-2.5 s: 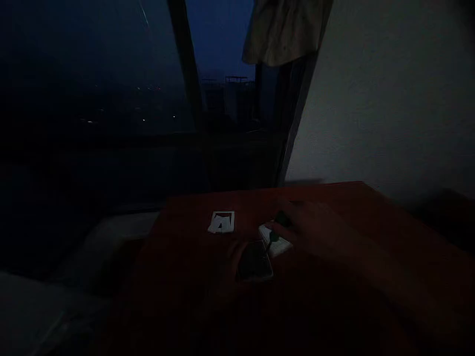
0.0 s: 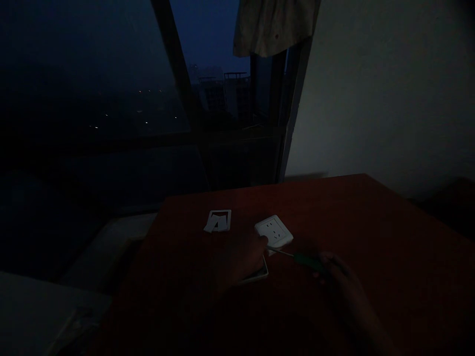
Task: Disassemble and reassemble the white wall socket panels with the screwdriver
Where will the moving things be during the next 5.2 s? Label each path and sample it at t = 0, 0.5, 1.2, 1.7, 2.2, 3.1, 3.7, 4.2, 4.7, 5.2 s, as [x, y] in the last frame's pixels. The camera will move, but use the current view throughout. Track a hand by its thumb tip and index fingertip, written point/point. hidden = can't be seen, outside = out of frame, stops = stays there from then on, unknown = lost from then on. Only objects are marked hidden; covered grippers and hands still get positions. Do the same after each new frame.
green-handled screwdriver: [301, 259] [301, 259] [303, 259] [287, 246] [265, 239] [259, 238] [253, 230] [246, 230] [238, 230] [238, 231]
dark square switch module: [258, 267] [258, 267] [258, 267] [245, 260] stops
white socket back box: [258, 272] [258, 272] [258, 272] [245, 264] stops
left hand: [259, 252]/[262, 255] [231, 246]/[235, 245] [192, 260]/[199, 255] [251, 282]/[242, 242] [252, 279]/[240, 240] stops
right hand: [322, 257]/[317, 257] [322, 257]/[317, 258] [324, 257]/[322, 259] [303, 232]/[301, 228] [273, 231]/[271, 226] [262, 231]/[260, 224] [240, 229]/[254, 224] [227, 216]/[238, 219] [235, 233]/[229, 219] [234, 232]/[227, 219]

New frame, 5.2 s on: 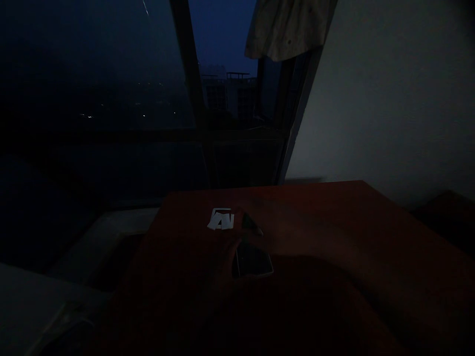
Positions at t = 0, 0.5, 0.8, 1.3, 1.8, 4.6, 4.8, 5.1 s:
right hand: [244, 228]/[236, 215] [245, 229]/[238, 213] [245, 227]/[235, 214] [245, 232]/[231, 212] [246, 225]/[242, 212] [243, 224]/[237, 205] [248, 223]/[236, 209] [245, 216]/[249, 210]

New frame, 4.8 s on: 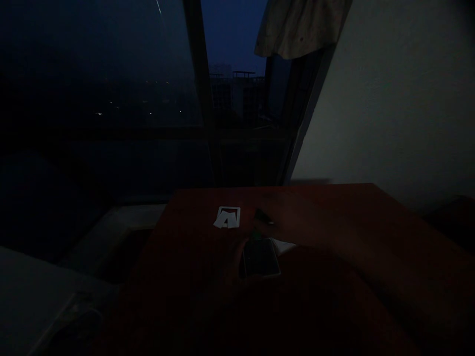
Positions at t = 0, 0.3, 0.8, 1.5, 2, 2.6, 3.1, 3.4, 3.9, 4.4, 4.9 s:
green-handled screwdriver: [259, 224] [260, 226] [258, 226] [300, 243] [302, 260] [300, 261] [300, 260] [300, 261] [301, 262] [301, 257] [286, 250]
left hand: [262, 277]/[253, 237] [262, 277]/[254, 237] [255, 258]/[253, 247] [243, 258]/[247, 259] [244, 260]/[247, 260] [247, 256]/[253, 259] [232, 240]/[236, 241] [201, 246]/[206, 243] [198, 253]/[203, 250] [206, 249]/[209, 243] [260, 287]/[261, 243]
right hand: [256, 222]/[245, 208] [254, 215]/[257, 209] [252, 230]/[253, 222] [319, 238]/[316, 235] [321, 255]/[316, 251] [320, 257]/[315, 254] [321, 256]/[317, 254] [321, 257]/[316, 253] [321, 256]/[317, 253] [321, 259]/[318, 253] [296, 264]/[287, 249]

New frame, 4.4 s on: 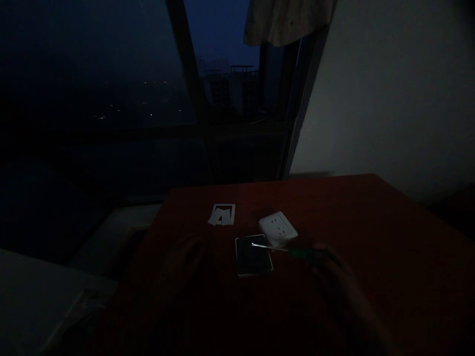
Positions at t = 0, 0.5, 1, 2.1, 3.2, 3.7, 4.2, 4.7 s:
green-handled screwdriver: [296, 252] [281, 246] [280, 248] [280, 248] [274, 241] [271, 239] [272, 247] [273, 259]
dark square switch module: [253, 254] [254, 256] [254, 257] [221, 252] [229, 266] [235, 263] [240, 261] [240, 261]
left hand: [201, 248]/[205, 241] [255, 284]/[256, 240] [256, 286]/[260, 242] [223, 267]/[221, 232] [231, 286]/[233, 247] [252, 274]/[246, 226] unknown
right hand: [317, 254]/[314, 248] [290, 260]/[282, 245] [286, 263]/[279, 247] [285, 264]/[280, 249] [281, 264]/[275, 252] [277, 261]/[272, 249] [278, 267]/[273, 255] [279, 279]/[273, 263]

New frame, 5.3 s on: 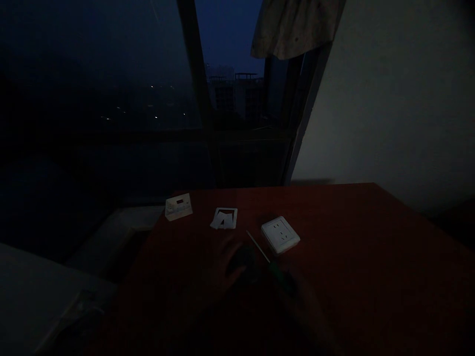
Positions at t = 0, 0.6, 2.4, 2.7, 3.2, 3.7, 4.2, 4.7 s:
green-handled screwdriver: [272, 266] [272, 269] [271, 268] [272, 268] [265, 252] [257, 252] [251, 252] [250, 251]
white switch rocker cover: [217, 221] [217, 221] hidden hidden [240, 265] [238, 266] [237, 265] [238, 272]
left hand: [239, 266]/[243, 242] [250, 288]/[251, 254] unknown
right hand: [279, 286]/[273, 271] [279, 287]/[272, 273] [278, 285]/[270, 273] [278, 284]/[272, 271] [265, 265]/[262, 255] [256, 262]/[255, 247] [247, 268]/[251, 243] [246, 267]/[254, 254]

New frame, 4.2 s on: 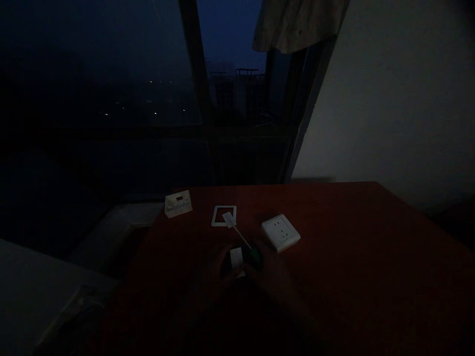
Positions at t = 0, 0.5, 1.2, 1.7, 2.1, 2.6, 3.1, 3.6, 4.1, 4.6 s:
green-handled screwdriver: [251, 249] [249, 248] [248, 248] [252, 247] [260, 246] stops
white switch rocker cover: [237, 262] [237, 269] [237, 272] [237, 268] [239, 267] stops
white switch rocker cover: [229, 220] [229, 220] [229, 220] [229, 220] [229, 220] [229, 219] [230, 217] [247, 258] [251, 267] [251, 266]
left hand: [238, 267]/[236, 246] [237, 263]/[236, 248] [236, 260]/[238, 252] [239, 273]/[240, 249] [239, 272]/[239, 248] [232, 227]/[233, 212] [232, 224]/[234, 209] [250, 276]/[251, 242] [254, 285]/[258, 250] [251, 284]/[252, 247]
right hand: [247, 264]/[251, 241] [246, 264]/[254, 251] [245, 261]/[255, 252] [250, 258]/[254, 251] [256, 258]/[255, 250] [258, 259]/[256, 250] [258, 259]/[256, 249] [259, 255]/[255, 254] [254, 255]/[255, 254] [254, 257]/[256, 254]

